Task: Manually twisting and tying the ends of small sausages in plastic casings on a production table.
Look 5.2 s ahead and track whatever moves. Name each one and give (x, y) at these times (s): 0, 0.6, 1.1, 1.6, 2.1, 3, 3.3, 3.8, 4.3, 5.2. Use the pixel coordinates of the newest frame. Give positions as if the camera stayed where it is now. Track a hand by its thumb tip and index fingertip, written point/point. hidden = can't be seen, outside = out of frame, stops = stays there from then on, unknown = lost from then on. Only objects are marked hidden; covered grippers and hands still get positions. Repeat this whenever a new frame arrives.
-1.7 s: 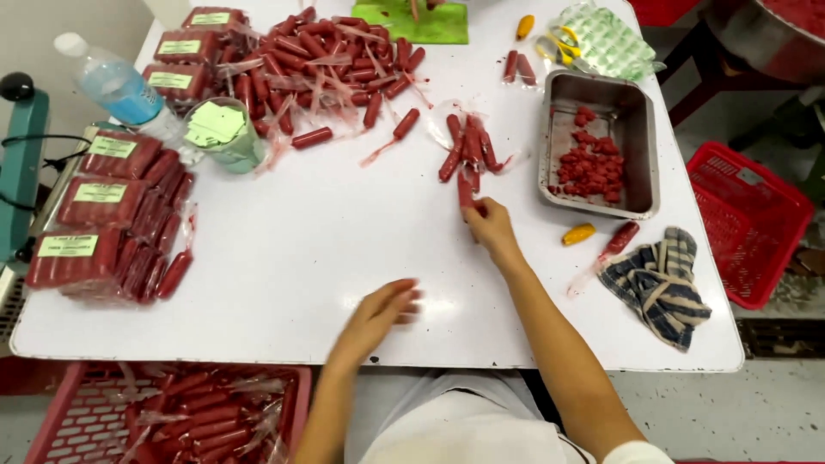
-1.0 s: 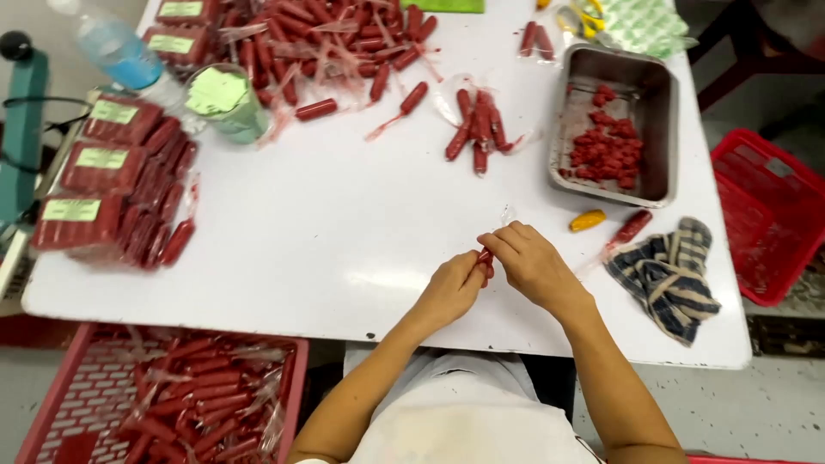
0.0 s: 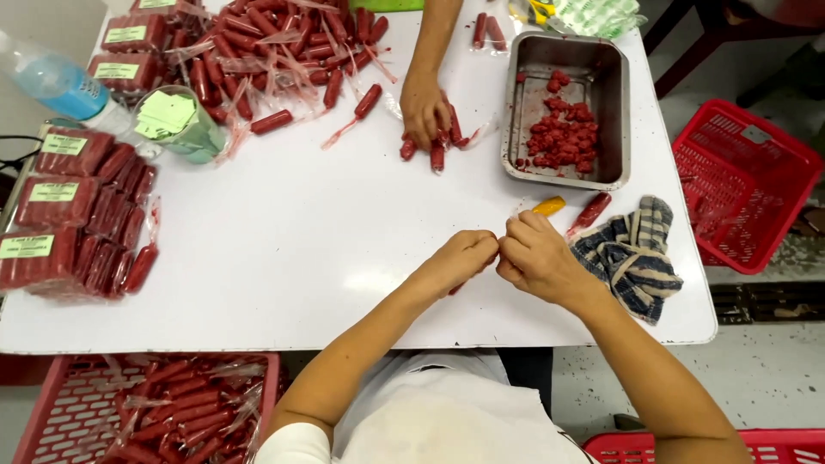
small red sausage in plastic casing: (464, 278) (436, 274) (399, 282) (461, 261) (415, 262) (448, 279) (434, 273) (452, 254) (283, 293) hidden
small red sausage in plastic casing: (437, 156) (437, 156) (437, 156) (437, 156) (437, 156) (437, 156) (437, 156) (437, 156) (438, 155) (431, 253)
left hand: (494, 247)/(490, 266) (460, 238)/(454, 254) (411, 247)/(411, 266) (449, 263)/(461, 262) (428, 275)/(424, 266) (452, 262)/(449, 263) (432, 264)/(431, 270) (458, 250)/(460, 249) (287, 296)/(286, 300) (434, 259)/(437, 259)
right hand: (501, 250)/(508, 253) (503, 198)/(512, 203) (572, 144)/(563, 111) (484, 265)/(476, 262) (435, 276)/(435, 280) (462, 267)/(454, 261) (444, 267)/(436, 261) (466, 230)/(469, 235) (435, 163)/(453, 162) (450, 247)/(421, 234)

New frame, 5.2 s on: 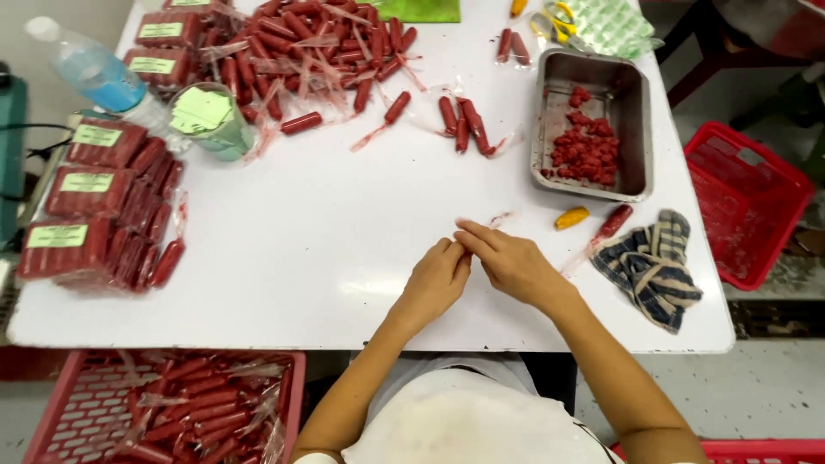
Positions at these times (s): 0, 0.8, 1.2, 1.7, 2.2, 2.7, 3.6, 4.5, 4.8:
small red sausage in plastic casing: (464, 253) (446, 250) (451, 241) (467, 266) (484, 256) (432, 240) (403, 250) (456, 282) (464, 261)
left hand: (469, 258)/(469, 259) (462, 261)/(463, 259) (461, 246)/(458, 238) (472, 249)/(469, 243) (471, 248)/(468, 241) (436, 248)/(442, 234) (423, 241)/(427, 244) (456, 265)/(456, 255) (466, 264)/(465, 260)
right hand: (486, 247)/(460, 233) (494, 245)/(496, 253) (469, 257)/(470, 258) (481, 248)/(478, 255) (491, 238)/(485, 241) (451, 225)/(445, 233) (453, 249)/(449, 244) (471, 257)/(459, 264) (474, 255)/(463, 257)

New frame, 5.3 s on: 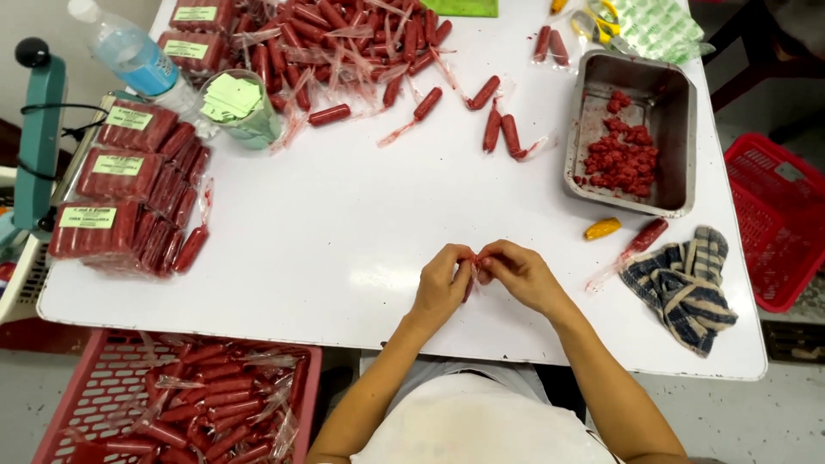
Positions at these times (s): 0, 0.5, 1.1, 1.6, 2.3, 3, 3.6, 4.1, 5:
small red sausage in plastic casing: (468, 281) (484, 272) (502, 260) (410, 288) hidden hidden hidden hidden hidden
small red sausage in plastic casing: (511, 135) (511, 135) (511, 135) (511, 135) (504, 242) (458, 257) (466, 299) (450, 238) (483, 285)
left hand: (468, 262)/(470, 261) (478, 260)/(483, 259) (499, 264)/(501, 261) (419, 285)/(421, 294) (507, 241)/(512, 241) (457, 246)/(465, 260) (497, 260)/(486, 286) (455, 242)/(457, 242) (483, 269)/(479, 271)
right hand: (485, 265)/(478, 260) (483, 262)/(479, 255) (519, 238)/(511, 242) (489, 193)/(481, 197) (518, 225)/(519, 221) (469, 254)/(471, 258) (663, 192)/(661, 196) (492, 238)/(481, 233) (496, 264)/(491, 255)

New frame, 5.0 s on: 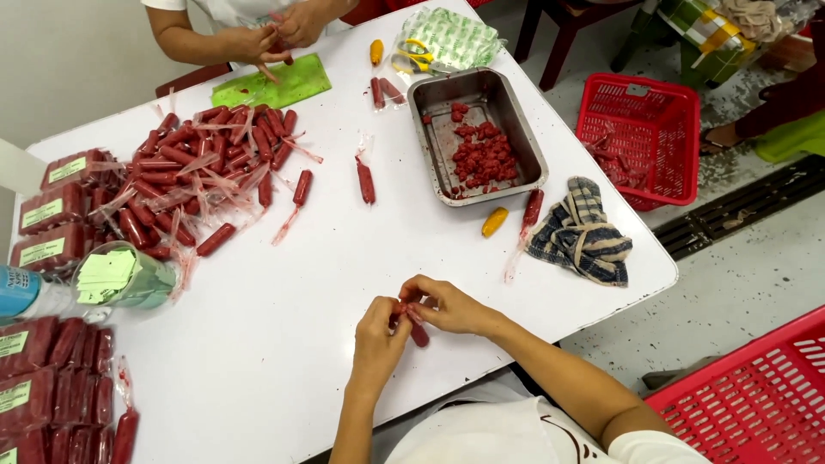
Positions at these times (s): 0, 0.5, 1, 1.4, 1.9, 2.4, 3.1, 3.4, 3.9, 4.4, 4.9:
small red sausage in plastic casing: (415, 327) (390, 339) (423, 296) (352, 353) hidden hidden hidden hidden hidden hidden hidden
red sausage with long open casing: (531, 210) (531, 210) (531, 210) (531, 210) (531, 210) (542, 247) (524, 261) (511, 261) (478, 249) (455, 249) (452, 251)
left hand: (403, 316)/(400, 320) (374, 324)/(375, 327) (412, 301)/(415, 301) (350, 353)/(351, 348) (290, 429)/(277, 418) (533, 268)/(518, 236) (537, 258)/(530, 240) (508, 243)/(524, 235) (480, 212)/(498, 224) (449, 186)/(464, 182) (449, 197)/(451, 183)
right hand: (410, 307)/(403, 301) (386, 318)/(373, 316) (422, 275)/(418, 275) (399, 211)/(395, 217) (512, 233)/(490, 237) (553, 228)/(545, 230) (524, 253)/(516, 259) (503, 263)/(502, 273) (475, 263)/(472, 274) (481, 142)/(476, 139) (466, 141)/(464, 136)

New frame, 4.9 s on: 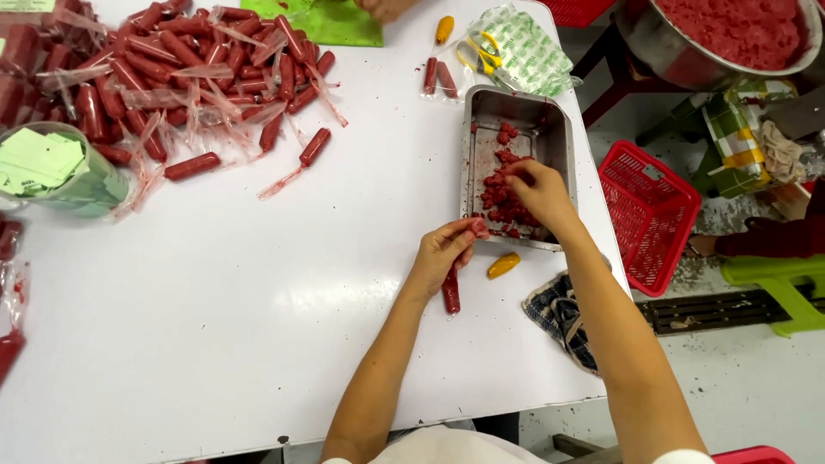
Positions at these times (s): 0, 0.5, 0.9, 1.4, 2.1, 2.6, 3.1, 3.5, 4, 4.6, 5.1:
left hand: (472, 232)/(480, 218) (476, 238)/(482, 224) (478, 239)/(484, 224) (474, 236)/(479, 225) (467, 233)/(470, 223) (471, 232)/(477, 223) (468, 228)/(473, 224) (468, 226)/(473, 223) (474, 235)/(481, 224) (485, 246)/(485, 228) (483, 242)/(483, 225)
right hand: (507, 177)/(506, 169) (496, 231)/(495, 226) (494, 238)/(493, 234) (483, 245)/(476, 228) (476, 239)/(465, 222) (476, 240)/(471, 239) (521, 152)/(519, 148) (531, 163)/(528, 158) (511, 168)/(515, 164) (501, 231)/(497, 223) (492, 234)/(496, 228)

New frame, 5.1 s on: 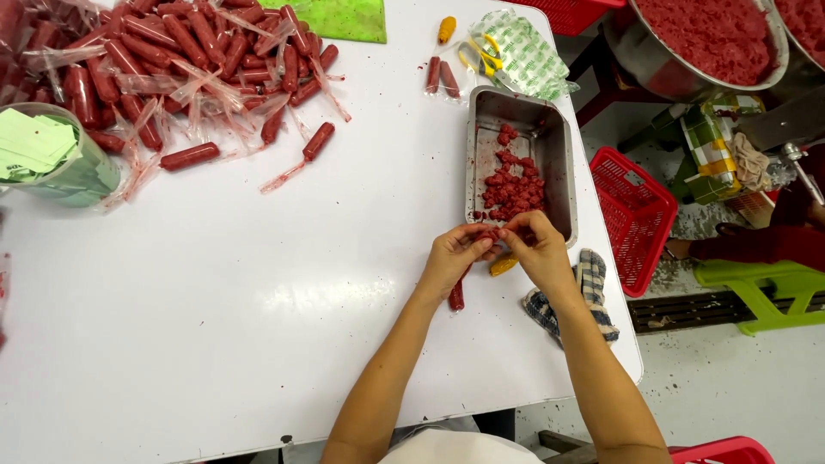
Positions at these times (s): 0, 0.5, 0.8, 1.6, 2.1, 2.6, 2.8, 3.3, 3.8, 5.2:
red sausage with long open casing: (458, 287) (457, 290) (457, 289) (455, 287) (454, 283) (455, 285) (456, 286) (454, 289) (456, 290) (476, 321)
left hand: (492, 240)/(492, 223) (483, 236)/(487, 224) (482, 237)/(484, 226) (485, 239)/(486, 229) (471, 227)/(472, 216) (484, 238)/(484, 222) (484, 238)/(485, 223) (487, 241)/(488, 226) (489, 240)/(493, 227) (493, 284)/(500, 272)
right hand: (501, 233)/(504, 227) (494, 242)/(484, 225) (488, 242)/(479, 239) (513, 193)/(515, 183) (497, 206)/(494, 201) (514, 217)/(504, 212) (505, 229)/(493, 223) (502, 235)/(491, 234) (499, 236)/(494, 231) (506, 286)/(506, 282)

